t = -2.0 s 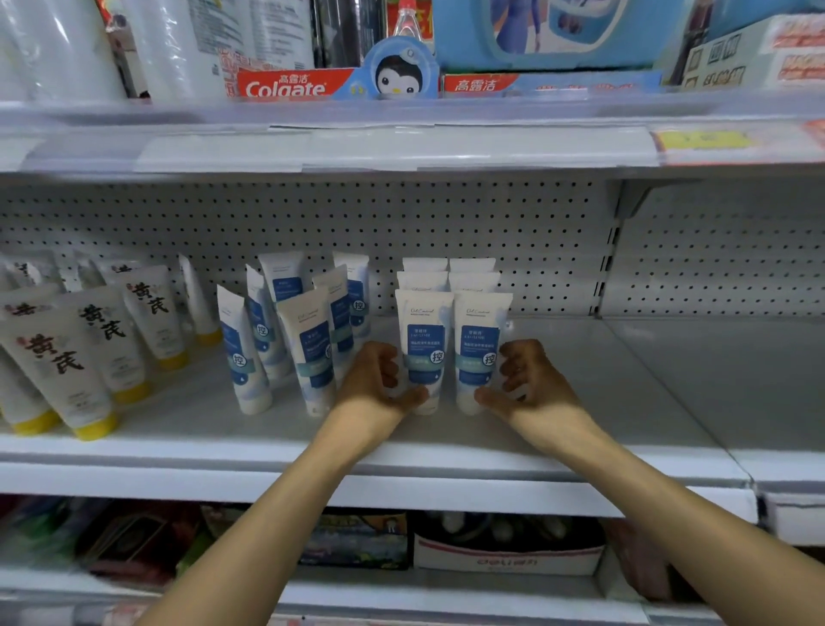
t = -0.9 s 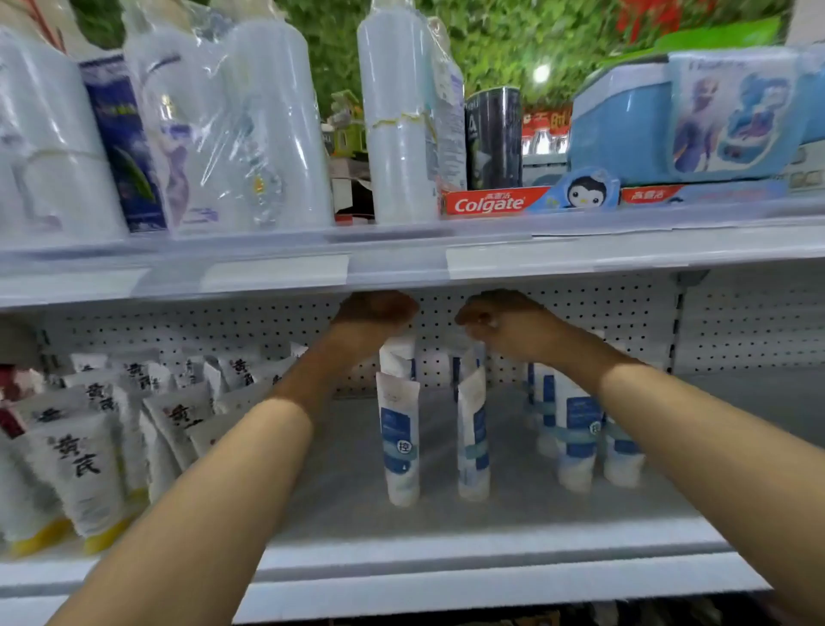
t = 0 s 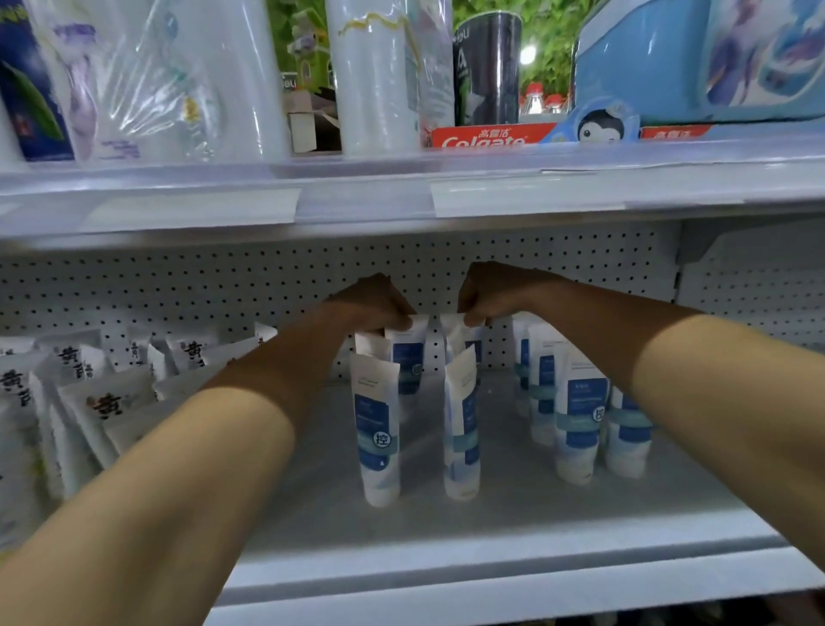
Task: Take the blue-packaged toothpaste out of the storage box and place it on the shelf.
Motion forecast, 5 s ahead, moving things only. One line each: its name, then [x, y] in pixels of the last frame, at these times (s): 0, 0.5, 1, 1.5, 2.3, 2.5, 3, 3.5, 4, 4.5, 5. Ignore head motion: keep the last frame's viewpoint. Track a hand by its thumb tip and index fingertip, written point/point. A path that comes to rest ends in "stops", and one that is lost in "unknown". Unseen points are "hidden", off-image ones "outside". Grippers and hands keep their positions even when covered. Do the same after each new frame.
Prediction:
white tube with blue label: [371, 351] [371, 351] [371, 351] [371, 351] [411, 394] [415, 393] [426, 388] [428, 388] [429, 388] [430, 343] [430, 343]
white tube with blue label: [455, 348] [455, 348] [455, 348] [455, 348] [482, 391] [485, 391] [481, 388] [482, 388] [482, 387] [485, 339] [485, 339]
white tube with blue label: [407, 361] [418, 365] [421, 366] [419, 324] stops
white tube with blue label: [469, 348] [474, 357] [474, 356] [480, 326] stops
left hand: [407, 327]/[410, 319] [418, 327]/[423, 319] [420, 328]/[427, 322] [404, 318]/[420, 306] [407, 359]/[409, 354] [417, 353]/[421, 347] [429, 347]/[433, 344] [431, 349]/[437, 345] [431, 352]/[441, 346] [349, 338]/[405, 343] [390, 389]/[398, 356]
right hand: [471, 321]/[467, 317] [473, 322]/[473, 322] [474, 325]/[475, 327] [478, 305]/[456, 305] [472, 349]/[478, 349] [473, 349]/[478, 347] [465, 346]/[471, 347] [465, 346]/[469, 345] [467, 354]/[465, 348] [483, 319]/[443, 323] [433, 396]/[449, 388]

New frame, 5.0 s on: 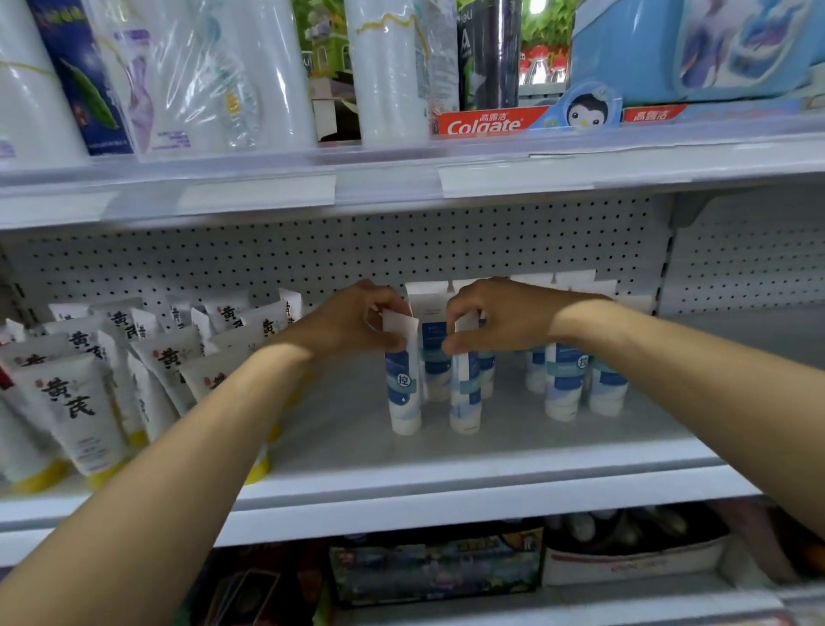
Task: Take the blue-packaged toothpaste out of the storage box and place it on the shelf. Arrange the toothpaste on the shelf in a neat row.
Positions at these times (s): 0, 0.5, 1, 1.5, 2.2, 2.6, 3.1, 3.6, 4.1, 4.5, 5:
white tube with blue label: [402, 373] [401, 371] [410, 378] [443, 367] stops
white tube with blue label: [465, 374] [477, 376] [497, 385] [498, 365] [500, 362] [498, 363] [503, 355] stops
white tube with yellow cap: hidden [299, 332] [299, 332] [299, 332] [299, 332] [299, 332] [299, 332] [299, 332] [299, 332] [299, 332] [296, 308]
left hand: [404, 343]/[411, 316] [414, 398]/[390, 343] [430, 422]/[413, 393] [462, 420]/[436, 392] [465, 416]/[439, 393] [462, 417]/[439, 395] [461, 423]/[415, 394] [424, 441]/[425, 436] [200, 341]/[208, 338] [171, 290]/[196, 287] [227, 300]/[203, 305]
right hand: [441, 347]/[455, 341] [465, 345]/[464, 293] [457, 400]/[485, 363] [481, 426]/[511, 397] [486, 415]/[514, 398] [484, 416]/[515, 399] [492, 434]/[520, 402] [454, 457]/[454, 444] [288, 341]/[280, 338] [268, 279]/[259, 279] [274, 294]/[286, 300]

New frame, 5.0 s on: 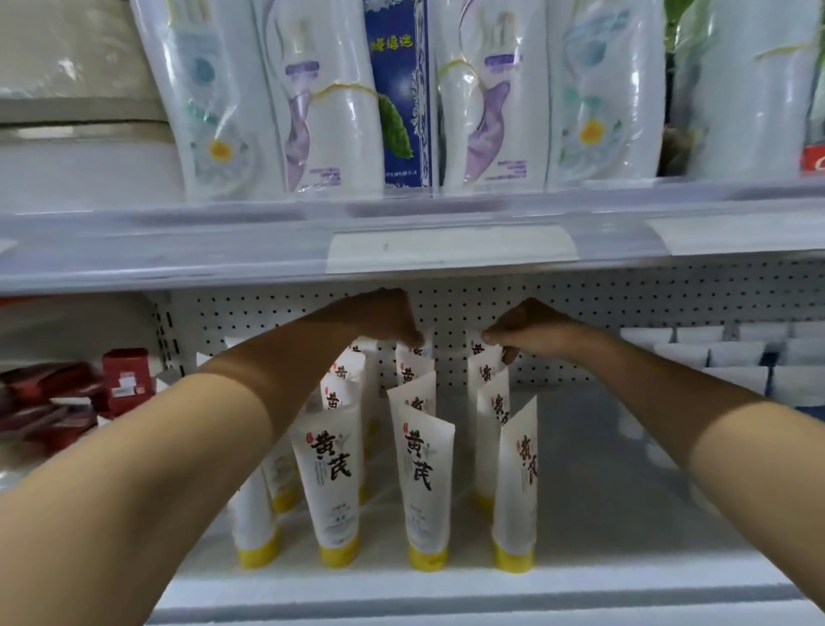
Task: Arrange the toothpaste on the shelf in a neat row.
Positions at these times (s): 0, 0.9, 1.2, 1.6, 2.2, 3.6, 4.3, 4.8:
white tube with yellow cap: [412, 401] [412, 401] [412, 401] [412, 401] [412, 401] [412, 401] [440, 414] [441, 415]
white tube with yellow cap: [485, 385] [485, 385] [485, 385] [485, 378] [485, 379] [491, 366] stops
white tube with yellow cap: [414, 372] [414, 372] [414, 372] [415, 371] [427, 376] [443, 385] hidden hidden
white tube with yellow cap: [415, 348] [443, 364] [445, 364] [446, 352] stops
left hand: [422, 341]/[396, 345] [434, 355]/[432, 356] [437, 351]/[440, 347] [398, 360]/[426, 348] [434, 360]/[432, 355] [447, 363]/[399, 377] [444, 382]/[443, 380] [443, 384]/[443, 385]
right hand: [481, 336]/[484, 342] [483, 347]/[478, 345] [482, 343]/[475, 340] [492, 352]/[475, 345] [479, 359]/[476, 355] [482, 364]/[474, 361] [495, 386]/[489, 385] [487, 387]/[484, 383]

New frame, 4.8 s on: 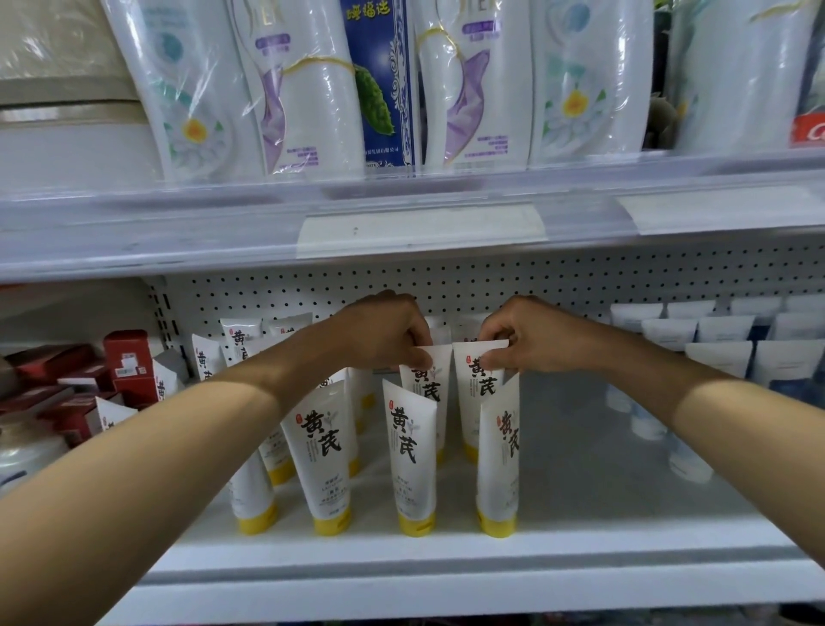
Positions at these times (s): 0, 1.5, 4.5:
white tube with yellow cap: [499, 454] [493, 435] [514, 443]
white tube with yellow cap: [411, 457] [431, 434] [446, 443]
white tube with yellow cap: [480, 396] [473, 369] [473, 369]
left hand: [431, 362]/[431, 363] [441, 406]/[438, 390] unknown
right hand: [474, 364]/[471, 360] [497, 412]/[502, 406] unknown

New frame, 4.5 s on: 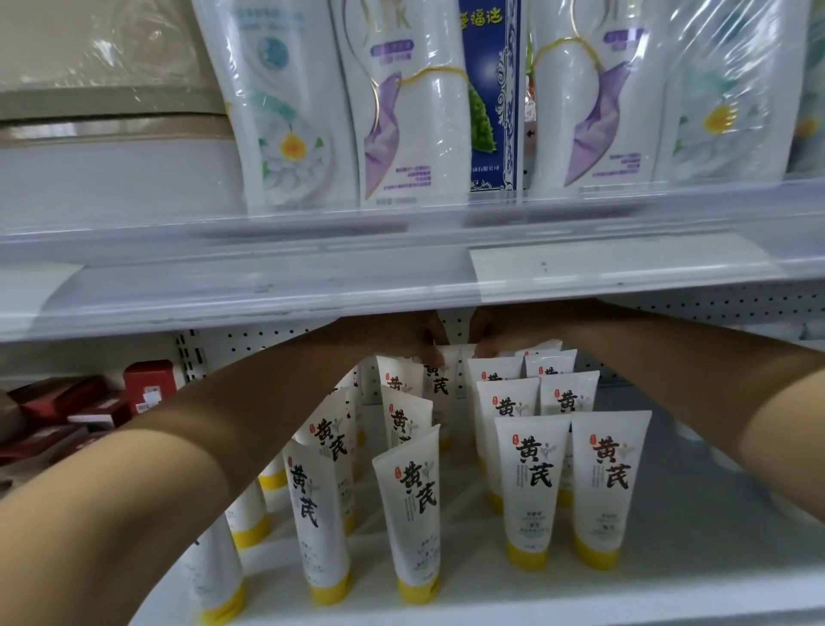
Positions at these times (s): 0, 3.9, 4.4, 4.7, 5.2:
white tube with yellow cap: [400, 381] [400, 381] [417, 384] [431, 390] [440, 395]
white tube with yellow cap: hidden [325, 393] [353, 407] [373, 416] [379, 412]

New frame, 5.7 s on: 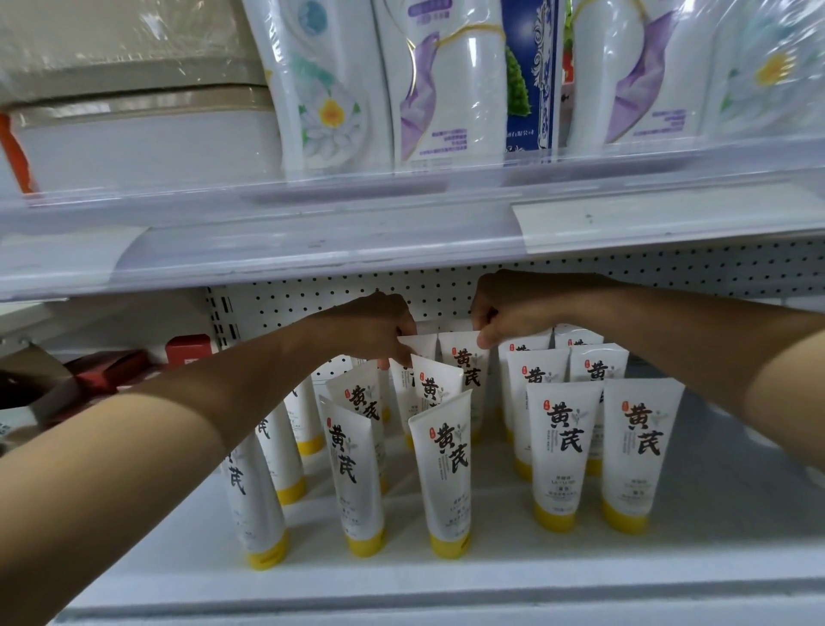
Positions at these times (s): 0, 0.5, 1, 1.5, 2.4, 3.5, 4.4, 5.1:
white tube with yellow cap: [356, 476] [356, 476] [356, 476] [356, 476] [356, 476] [356, 476] [356, 476] [375, 469]
white tube with yellow cap: [437, 390] [437, 390] [439, 388] [474, 409] [474, 410] [476, 411] [487, 429] [487, 429]
white tube with yellow cap: [357, 398] [357, 398] [369, 408] [404, 411] [416, 408] stops
left hand: [417, 360]/[399, 356] [421, 354]/[413, 338] [372, 397]/[353, 382] [405, 378]/[403, 374] [416, 379]/[418, 373] [411, 381]/[414, 374] [438, 353]/[418, 376] [380, 434]/[376, 430]
right hand: [476, 342]/[485, 340] [472, 340]/[476, 336] [435, 380]/[460, 378] [471, 371]/[490, 372] [471, 370]/[487, 371] [474, 369]/[495, 370] [427, 366]/[446, 370] [453, 414]/[469, 413]

